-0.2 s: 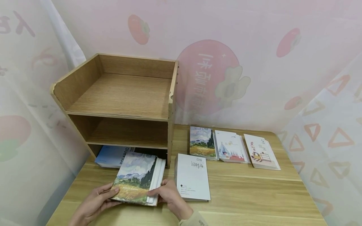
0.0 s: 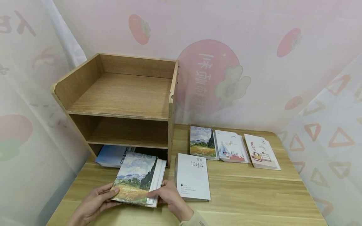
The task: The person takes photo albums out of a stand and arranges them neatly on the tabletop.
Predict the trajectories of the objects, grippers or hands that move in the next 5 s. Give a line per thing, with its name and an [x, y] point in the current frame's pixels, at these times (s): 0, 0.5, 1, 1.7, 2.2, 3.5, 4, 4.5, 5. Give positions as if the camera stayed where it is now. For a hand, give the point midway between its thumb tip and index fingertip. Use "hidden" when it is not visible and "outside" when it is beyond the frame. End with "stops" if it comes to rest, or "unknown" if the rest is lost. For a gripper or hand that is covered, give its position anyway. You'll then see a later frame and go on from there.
photo album with wheat field painting cover: [138, 179] [140, 182] [146, 182] [153, 182] [158, 182] [177, 181] [184, 182] [189, 182] [192, 183]
left hand: [113, 186] [113, 188] [120, 190] [127, 190] [132, 190] [153, 192] [160, 192] [166, 192] [170, 193]
right hand: [147, 191] [147, 195] [155, 192] [163, 192] [168, 193] [186, 191] [193, 190] [199, 190] [202, 192]

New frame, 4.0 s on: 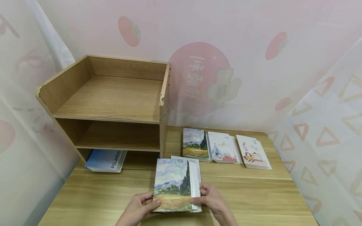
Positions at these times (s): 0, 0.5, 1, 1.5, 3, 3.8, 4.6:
photo album with wheat field painting cover: [176, 185] [182, 185] [185, 185] [190, 185] [206, 186] [211, 187] [218, 186]
left hand: [153, 196] [158, 196] [162, 196] [167, 196] [182, 201] [188, 200] [197, 198]
right hand: [186, 193] [192, 192] [195, 194] [199, 195] [215, 198] [218, 197] [226, 193]

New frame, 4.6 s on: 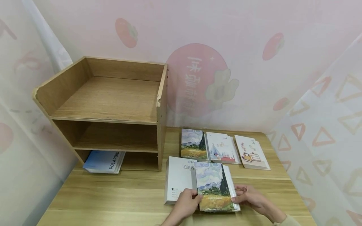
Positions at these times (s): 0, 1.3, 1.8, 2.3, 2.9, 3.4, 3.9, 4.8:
left hand: [195, 198] [199, 193] [199, 193] [199, 191] [200, 193] [199, 193] [198, 193] [201, 194]
right hand: [224, 194] [229, 191] [230, 190] [232, 191] stops

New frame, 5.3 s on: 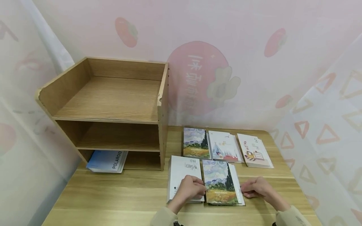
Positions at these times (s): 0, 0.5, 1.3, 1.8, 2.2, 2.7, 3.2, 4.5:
left hand: [200, 186] [193, 179] [176, 177] [155, 175] [129, 173] [99, 173] [91, 173] [91, 169]
right hand: [236, 187] [232, 180] [206, 182] [185, 176] [166, 175] [144, 175] [130, 170] [125, 168]

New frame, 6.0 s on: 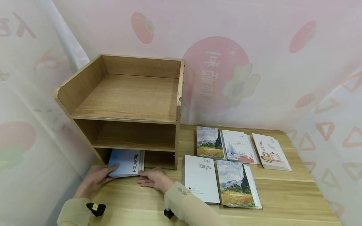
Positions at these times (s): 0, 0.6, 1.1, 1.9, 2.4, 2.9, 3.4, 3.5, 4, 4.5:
blue POLAROID photo album: [126, 162] [127, 164] [128, 165] [129, 166] [130, 166] [130, 167] [132, 167] [132, 168] [134, 170] [136, 175]
left hand: [111, 166] [112, 169] [113, 169] [114, 170] [114, 171] [113, 170] [115, 172] [116, 172] [117, 174] [118, 179]
right hand: [135, 173] [137, 173] [138, 174] [140, 175] [141, 176] [141, 174] [145, 176] [145, 176] [145, 180] [148, 185]

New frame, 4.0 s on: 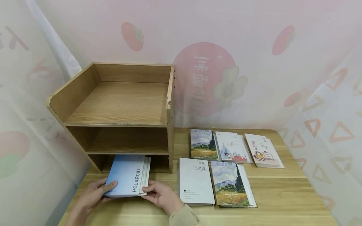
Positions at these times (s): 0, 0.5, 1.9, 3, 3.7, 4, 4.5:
blue POLAROID photo album: [128, 175] [131, 180] [139, 186] [151, 187] [163, 188] [170, 187] [179, 189]
left hand: [111, 180] [113, 184] [123, 191] [136, 194] [146, 195] [151, 195] [160, 195]
right hand: [140, 184] [143, 189] [147, 190] [160, 191] [170, 191] [177, 190] [185, 189]

